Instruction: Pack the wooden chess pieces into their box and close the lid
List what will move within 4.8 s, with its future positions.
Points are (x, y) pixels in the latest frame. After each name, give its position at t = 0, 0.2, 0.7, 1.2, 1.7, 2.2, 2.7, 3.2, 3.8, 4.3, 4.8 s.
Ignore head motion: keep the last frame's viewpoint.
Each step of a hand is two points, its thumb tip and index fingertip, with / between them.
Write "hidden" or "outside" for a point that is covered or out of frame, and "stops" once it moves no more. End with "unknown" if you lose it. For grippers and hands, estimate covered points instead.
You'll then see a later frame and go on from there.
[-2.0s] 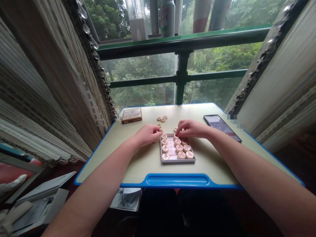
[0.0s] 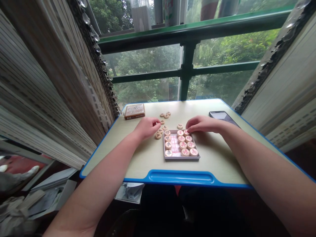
left hand: (160, 124)/(161, 126) (160, 125)/(161, 126) (151, 124)/(154, 125) (157, 126)/(161, 126) (153, 128)/(161, 129) (154, 130)/(158, 128) (154, 129)/(158, 129) (165, 121)/(169, 125) (165, 123)/(165, 126) (163, 124)/(164, 123) (164, 124)/(162, 123)
right hand: (188, 131)/(187, 132) (189, 130)/(187, 131) (188, 125)/(186, 128) (184, 124)/(180, 124) (185, 124)/(179, 125) (185, 125)/(179, 124) (186, 123)/(181, 123) (186, 124)/(180, 124) (186, 123)/(180, 124) (181, 124)/(180, 122) (176, 121)/(179, 122)

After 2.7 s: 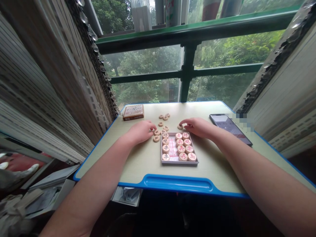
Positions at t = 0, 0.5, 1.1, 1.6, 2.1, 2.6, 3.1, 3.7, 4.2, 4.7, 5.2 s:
round wooden chess piece: (180, 127) (180, 129) (178, 129) (179, 127) (176, 124) (170, 135) (170, 137) stops
left hand: (152, 132)/(157, 131) (163, 123)/(167, 128) (163, 126)/(163, 128) (162, 127)/(163, 125) (163, 127)/(161, 126) (162, 127)/(161, 127) (160, 127)/(160, 126) (161, 127)/(160, 126) (161, 127)/(161, 126) (161, 126)/(161, 126) (168, 125)/(166, 123)
right hand: (185, 127)/(180, 126) (185, 127)/(179, 127) (185, 126)/(179, 127) (180, 127)/(179, 125) (175, 125)/(178, 125) (170, 138)/(173, 134) (170, 140)/(173, 136) (170, 140)/(173, 138) (172, 139)/(173, 140) (172, 132)/(169, 132) (173, 127)/(172, 130)

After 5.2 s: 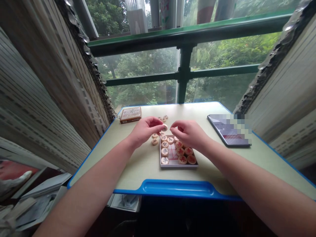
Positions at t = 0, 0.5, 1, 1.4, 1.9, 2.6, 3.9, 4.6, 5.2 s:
wooden chess piece with black character: (164, 128) (168, 132) (166, 154) (166, 156) (167, 159) (170, 158) (168, 158) (174, 146) (173, 147)
left hand: (167, 127)/(164, 125) (169, 131)/(166, 131) (161, 129)/(161, 131) (162, 130)/(161, 132) (162, 131)/(161, 133) stops
right hand: (171, 129)/(171, 132) (168, 136)/(168, 131) (170, 157)/(167, 152) (171, 158)/(167, 154) (172, 158)/(168, 156) (175, 157)/(171, 157) (172, 157)/(169, 157) (172, 149)/(174, 146) (173, 150)/(174, 149)

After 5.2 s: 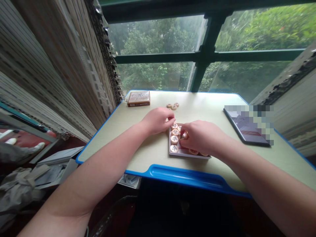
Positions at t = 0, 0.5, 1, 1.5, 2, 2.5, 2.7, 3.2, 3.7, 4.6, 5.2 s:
wooden chess piece with black character: (185, 136) (182, 135) (188, 114) (181, 114) (186, 113) (185, 137) (180, 147) (180, 147) (175, 148) stops
left hand: (174, 119)/(172, 122) (176, 119)/(176, 120) (186, 127)/(180, 118) (185, 120)/(184, 113) (188, 118)/(186, 111) (175, 117)/(176, 120) (175, 122)/(174, 123) (176, 125)/(175, 125) (171, 127)/(186, 127) (174, 129)/(184, 136) (172, 127)/(178, 134)
right hand: (184, 139)/(185, 138) (185, 139)/(185, 134) (186, 117)/(190, 120) (184, 111)/(190, 117) (188, 109)/(193, 116) (186, 135)/(191, 138) (183, 143)/(187, 148) (183, 145)/(185, 148) (179, 150)/(174, 149) (189, 135)/(181, 134) (185, 138)/(183, 137)

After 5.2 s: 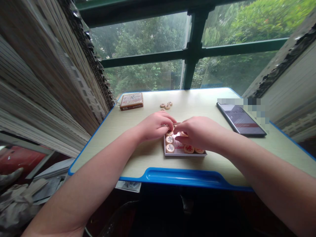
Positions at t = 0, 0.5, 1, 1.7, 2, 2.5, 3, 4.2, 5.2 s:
left hand: (166, 127)/(172, 134) (167, 130)/(172, 133) (168, 133)/(172, 132) (164, 130)/(172, 132) (164, 128)/(175, 128) (162, 125)/(171, 127) (164, 127)/(168, 131) (155, 122)/(164, 121) (157, 112)/(164, 110)
right hand: (179, 137)/(177, 136) (176, 140)/(175, 140) (175, 141)/(174, 138) (177, 129)/(175, 132) (180, 125)/(177, 126) (181, 127)/(178, 129) (179, 133)/(176, 136) (175, 120)/(172, 121) (175, 124)/(173, 126)

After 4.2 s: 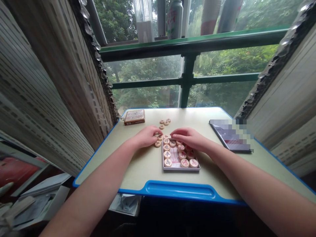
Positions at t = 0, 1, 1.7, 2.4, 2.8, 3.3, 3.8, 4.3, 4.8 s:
round wooden chess piece: (161, 127) (161, 127) (160, 129) (161, 133) (165, 132) stops
round wooden chess piece: (166, 123) (166, 123) (166, 123) (166, 123) (166, 123) (166, 123) (166, 123) (167, 123) (170, 130)
round wooden chess piece: (168, 120) (168, 120) (168, 120) (168, 120) (168, 120) (168, 120) (168, 120) (170, 124) (172, 127)
left hand: (155, 137)/(163, 136) (157, 128)/(163, 126) (155, 130)/(163, 128) (156, 140)/(163, 133) (157, 138)/(164, 130) (154, 126)/(159, 125) (162, 124)/(164, 120) (161, 128)/(163, 128) (155, 128)/(161, 125)
right hand: (172, 136)/(170, 137) (172, 139)/(170, 141) (180, 125)/(176, 129) (178, 128)/(175, 133) (172, 134)/(169, 138) (172, 135)/(167, 136) (174, 125)/(169, 132) (169, 126)/(165, 122) (171, 129)/(169, 128)

